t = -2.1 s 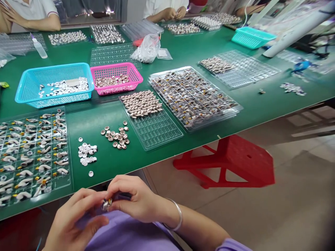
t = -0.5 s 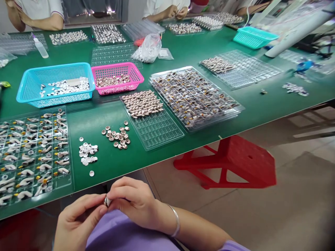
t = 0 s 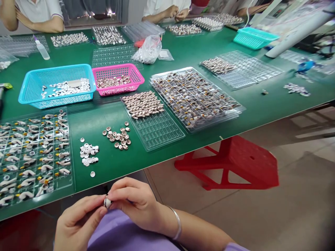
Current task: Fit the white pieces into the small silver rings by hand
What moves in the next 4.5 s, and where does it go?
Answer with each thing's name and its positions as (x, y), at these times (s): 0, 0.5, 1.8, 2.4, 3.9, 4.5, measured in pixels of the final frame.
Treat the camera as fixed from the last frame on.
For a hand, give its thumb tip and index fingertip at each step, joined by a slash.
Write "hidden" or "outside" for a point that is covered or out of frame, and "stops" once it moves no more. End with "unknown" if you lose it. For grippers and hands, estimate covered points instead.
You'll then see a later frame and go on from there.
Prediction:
white earbud shell: (107, 203) (107, 204) (110, 204) (109, 204) (110, 210) (110, 211)
left hand: (105, 210)/(106, 202) (104, 212)/(108, 203) (107, 209)/(106, 203) (105, 210)/(102, 203) (107, 216)/(106, 211) (108, 217)/(107, 216)
right hand: (112, 204)/(107, 202) (114, 205)/(107, 203) (112, 207)/(111, 208) (111, 206)/(111, 206) (115, 212)/(112, 213) (113, 214)/(114, 217)

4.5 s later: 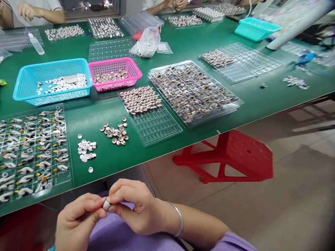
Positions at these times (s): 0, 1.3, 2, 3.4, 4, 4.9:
white earbud shell: (106, 205) (109, 212) (107, 194) (161, 110) stops
white earbud shell with yellow tab: hidden hidden hidden hidden (34, 182) (92, 183)
right hand: (110, 208)/(111, 210) (120, 213)/(115, 224) (115, 193)/(110, 198) (122, 137)/(119, 140) (94, 167)/(91, 171) (92, 189)/(91, 183)

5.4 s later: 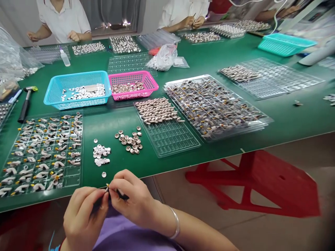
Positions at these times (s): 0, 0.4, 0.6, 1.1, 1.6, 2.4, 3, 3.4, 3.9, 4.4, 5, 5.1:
white earbud shell with yellow tab: (108, 189) (110, 190) (110, 191) (111, 188) (111, 184) (108, 190) (112, 186) (112, 186) (117, 183) (121, 181) (116, 186) (115, 187)
small white disc: (104, 174) (104, 174) (104, 174) (104, 174) (104, 174) (104, 174) (104, 174) (104, 174) (104, 174) (104, 175) (111, 186) (110, 186)
left hand: (102, 196)/(105, 195) (103, 196)/(105, 196) (104, 196)/(106, 197) (104, 194)/(106, 191) (102, 191)/(104, 191) (102, 193)/(107, 196) (106, 191)/(109, 191) (102, 190)/(106, 192) (95, 184)/(92, 193) (103, 176)/(104, 177) (109, 191)/(112, 186) (109, 192)/(112, 185)
right hand: (113, 190)/(109, 194) (114, 191)/(111, 195) (114, 194)/(112, 198) (112, 191)/(113, 192) (104, 185)/(111, 184) (107, 191)/(112, 190) (109, 188)/(114, 188) (106, 186)/(113, 188) (114, 183)/(119, 183) (117, 182)/(121, 182) (116, 188)/(117, 190) (115, 189)/(116, 191)

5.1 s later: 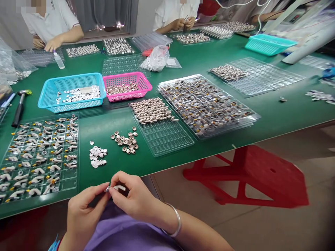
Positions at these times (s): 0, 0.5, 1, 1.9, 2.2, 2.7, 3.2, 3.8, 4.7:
white earbud shell with yellow tab: (113, 188) (113, 190) (112, 190) (112, 190) (111, 192) (110, 190) (113, 189) (133, 166) (123, 140)
small white disc: (107, 188) (109, 190) (108, 190) (108, 191) (107, 193) (107, 191) (111, 188) (135, 165) hidden
small silver ring cap: hidden hidden hidden hidden hidden hidden hidden (125, 142) (108, 175)
left hand: (106, 194)/(110, 187) (105, 192)/(108, 184) (109, 195)/(109, 189) (105, 196)/(103, 181) (103, 200)/(96, 185) (105, 193)/(94, 181) (108, 190)/(98, 180) (122, 146)/(126, 146) (109, 177)/(109, 174)
right hand: (112, 191)/(113, 193) (115, 192)/(112, 193) (113, 192)/(114, 196) (113, 192)/(114, 196) (110, 196)/(112, 195) (110, 196)/(111, 196) (114, 192)/(114, 193) (135, 167)/(133, 168) (125, 145)/(121, 146)

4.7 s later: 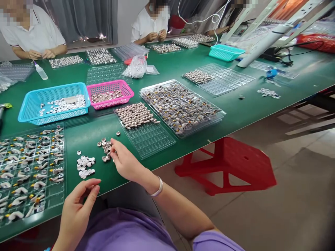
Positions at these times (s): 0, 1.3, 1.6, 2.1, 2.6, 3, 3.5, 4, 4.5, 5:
white earbud shell with yellow tab: (111, 148) (102, 194) (102, 194) (101, 198) (104, 198) (106, 203) (101, 209) (100, 207) (100, 206) (109, 209)
small silver ring cap: (97, 186) (99, 196) (99, 196) (98, 199) (100, 201) (101, 209) (100, 209) (98, 205) stops
left hand: (98, 188)/(99, 184) (102, 198)/(103, 193) (103, 198)/(103, 193) (105, 202)/(103, 196) (97, 205)/(102, 200) (97, 210)/(105, 208) (101, 208)/(103, 204) (100, 209)/(97, 201) (102, 210)/(100, 200) (110, 209)/(111, 201)
right hand: (113, 153)/(109, 154) (105, 195)/(107, 199) (104, 195)/(106, 201) (104, 198)/(105, 203) (104, 202)/(105, 201) (102, 210)/(104, 207) (102, 209)/(101, 207) (100, 206)/(101, 207) (100, 207)/(102, 206) (113, 211)/(105, 209)

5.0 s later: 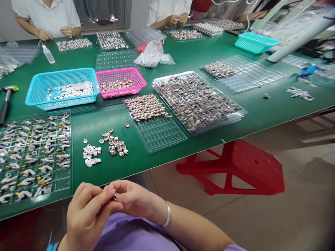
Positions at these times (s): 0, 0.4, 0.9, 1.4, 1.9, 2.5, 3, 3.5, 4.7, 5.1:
white earbud shell with yellow tab: (114, 197) (116, 197) (110, 191) (110, 186) (110, 191) (110, 193) (112, 198) (111, 203) (108, 189) (110, 187)
small silver ring cap: (104, 192) (105, 191) (105, 189) (108, 183) (108, 188) (110, 191) (112, 196) (111, 201) (108, 189) (109, 186)
left hand: (115, 198)/(117, 191) (114, 198)/(117, 191) (105, 191)/(110, 186) (106, 193)/(105, 193) (107, 195)/(104, 196) (105, 199)/(106, 197) (110, 197)/(106, 199) (111, 198)/(107, 200) (106, 197)/(108, 191) (108, 200)/(109, 192)
right hand: (118, 200)/(110, 197) (118, 203)/(110, 197) (117, 196)/(107, 189) (113, 200)/(110, 186) (111, 207)/(111, 189) (108, 209)/(111, 190) (107, 207)/(108, 194) (106, 202)/(106, 199) (110, 194)/(112, 191) (110, 191)/(116, 185)

